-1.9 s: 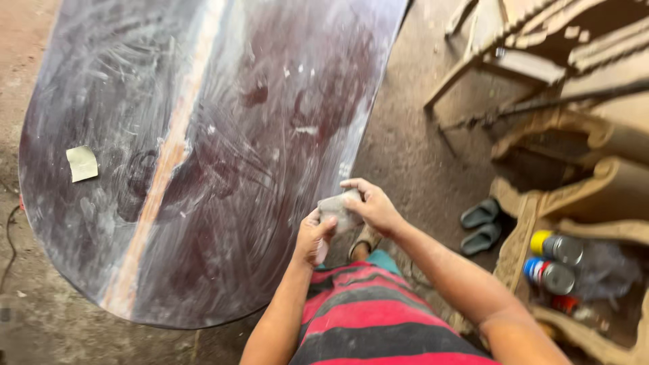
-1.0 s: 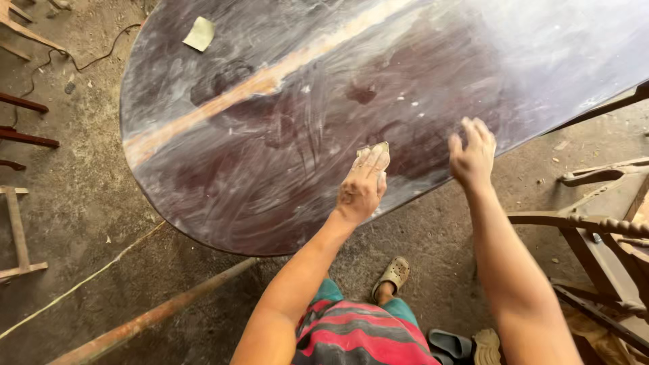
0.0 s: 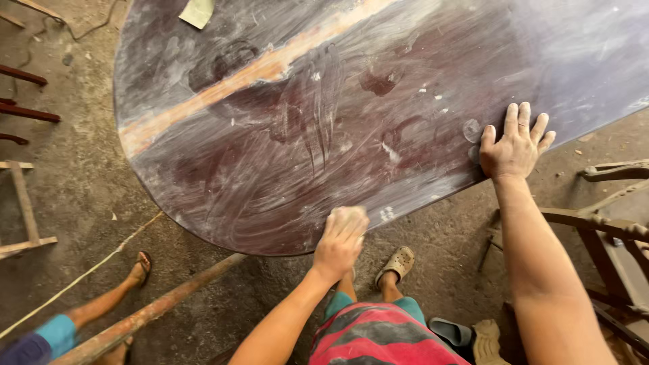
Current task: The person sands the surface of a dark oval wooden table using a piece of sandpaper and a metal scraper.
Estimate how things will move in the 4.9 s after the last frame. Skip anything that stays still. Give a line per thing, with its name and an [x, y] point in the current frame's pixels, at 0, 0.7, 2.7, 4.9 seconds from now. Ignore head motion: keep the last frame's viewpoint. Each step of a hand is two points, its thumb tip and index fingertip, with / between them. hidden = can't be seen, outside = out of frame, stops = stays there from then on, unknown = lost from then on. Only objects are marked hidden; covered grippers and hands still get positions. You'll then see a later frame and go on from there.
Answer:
folded gray-white sandpaper: [350, 215] [449, 174] [397, 189] [380, 215]
left hand: [362, 239]/[366, 217] [448, 199]/[453, 175] [397, 216]/[405, 200] [382, 238]/[391, 220]

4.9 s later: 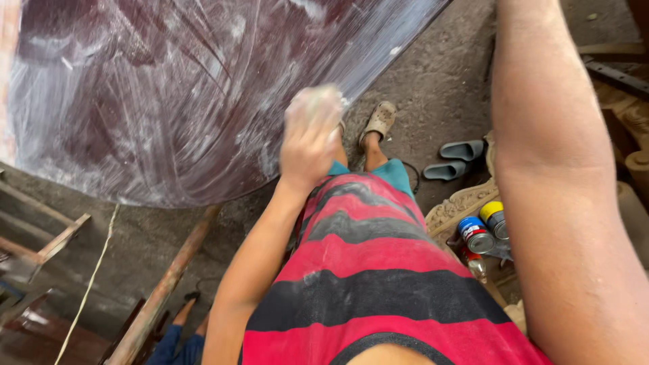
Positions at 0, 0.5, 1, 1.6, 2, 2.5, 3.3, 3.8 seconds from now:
folded gray-white sandpaper: [320, 101] [310, 107] [404, 9] [352, 140] [387, 145] outside outside outside
left hand: [336, 129]/[337, 101] [327, 137]/[325, 111] [416, 54]/[417, 7] [352, 159]/[352, 136] [361, 150]/[382, 133] [248, 124]/[215, 108] [203, 27]/[162, 57] [197, 30]/[153, 56]

